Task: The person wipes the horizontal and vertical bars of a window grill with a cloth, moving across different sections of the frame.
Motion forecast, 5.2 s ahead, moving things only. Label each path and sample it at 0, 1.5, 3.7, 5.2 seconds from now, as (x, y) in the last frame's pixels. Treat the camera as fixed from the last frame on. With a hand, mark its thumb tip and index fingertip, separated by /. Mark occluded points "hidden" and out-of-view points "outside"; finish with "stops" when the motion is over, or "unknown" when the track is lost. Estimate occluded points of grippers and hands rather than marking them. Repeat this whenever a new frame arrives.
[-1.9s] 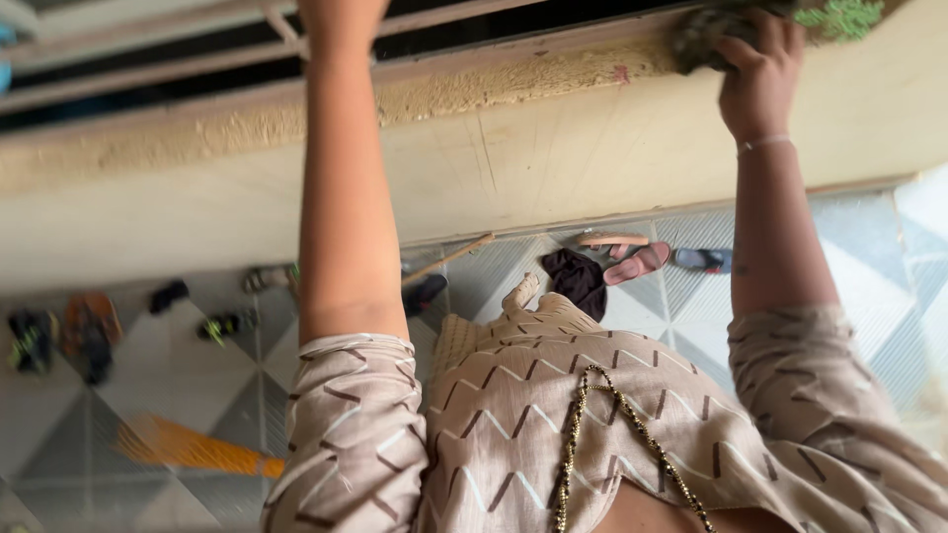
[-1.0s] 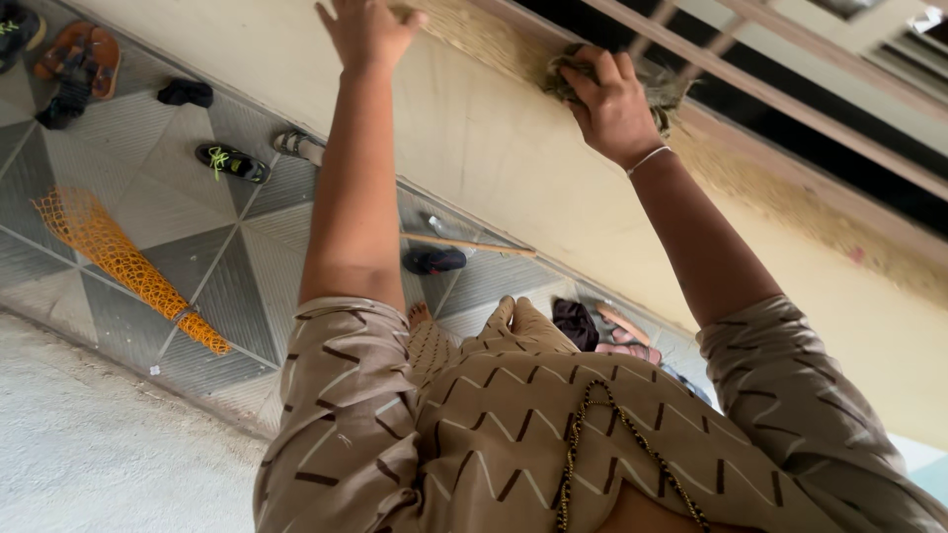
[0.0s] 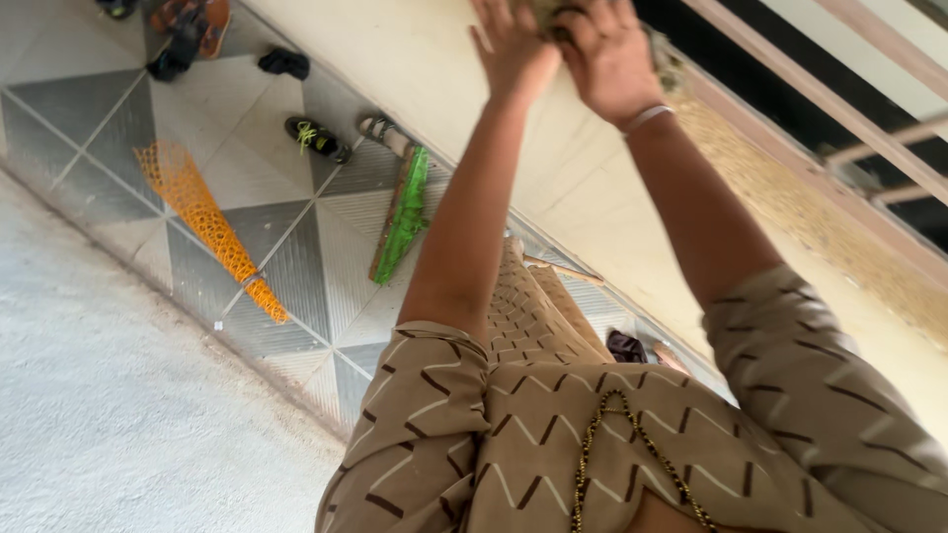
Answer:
dark olive cleaning cloth: (600, 33) outside outside (812, 167)
left hand: (549, 33)/outside (938, 309)/outside (547, 70)/outside (624, 139)/(581, 62)
right hand: (568, 46)/(566, 25) outside outside (781, 204)/(801, 181)

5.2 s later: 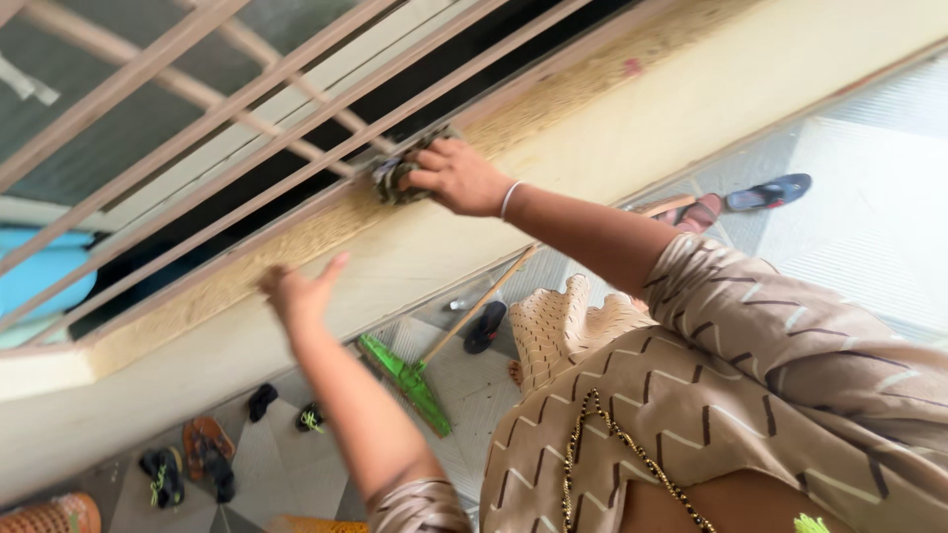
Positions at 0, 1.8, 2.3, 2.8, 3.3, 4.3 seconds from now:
dark olive cleaning cloth: (401, 169) hidden hidden (720, 5) outside hidden
left hand: (347, 257)/(278, 258) (566, 76)/(530, 35) (561, 77)/(524, 36) (562, 81)/(526, 38) (560, 82)/(524, 40) (493, 150)/(453, 113)

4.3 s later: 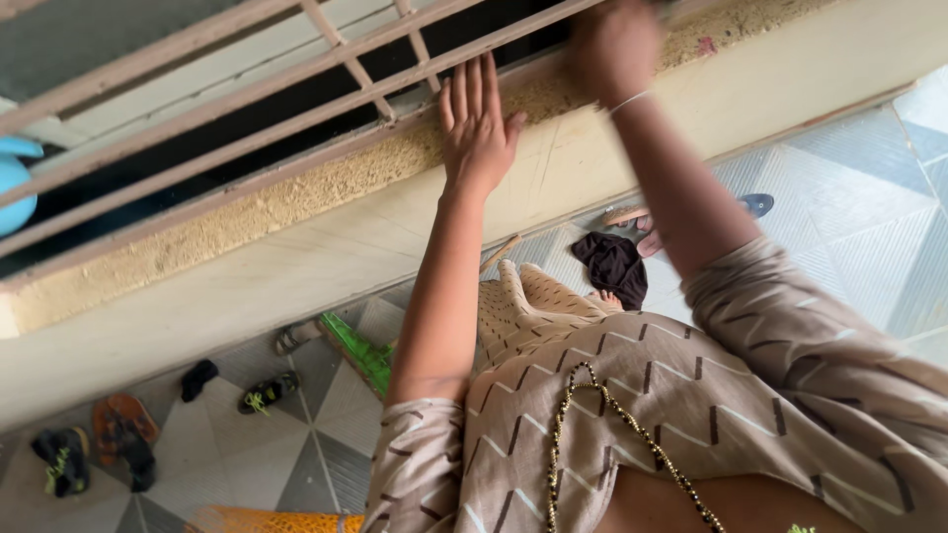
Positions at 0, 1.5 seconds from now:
left hand: (521, 110)/(484, 57) (500, 102)/(457, 59)
right hand: (586, 24)/(595, 34) (851, 22)/(858, 7)

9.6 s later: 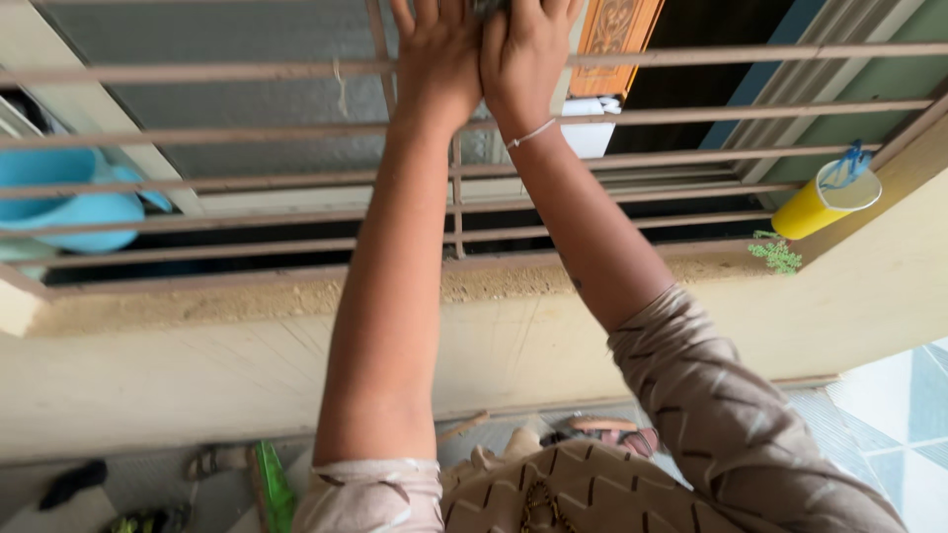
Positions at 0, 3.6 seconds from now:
left hand: (487, 31)/outside outside

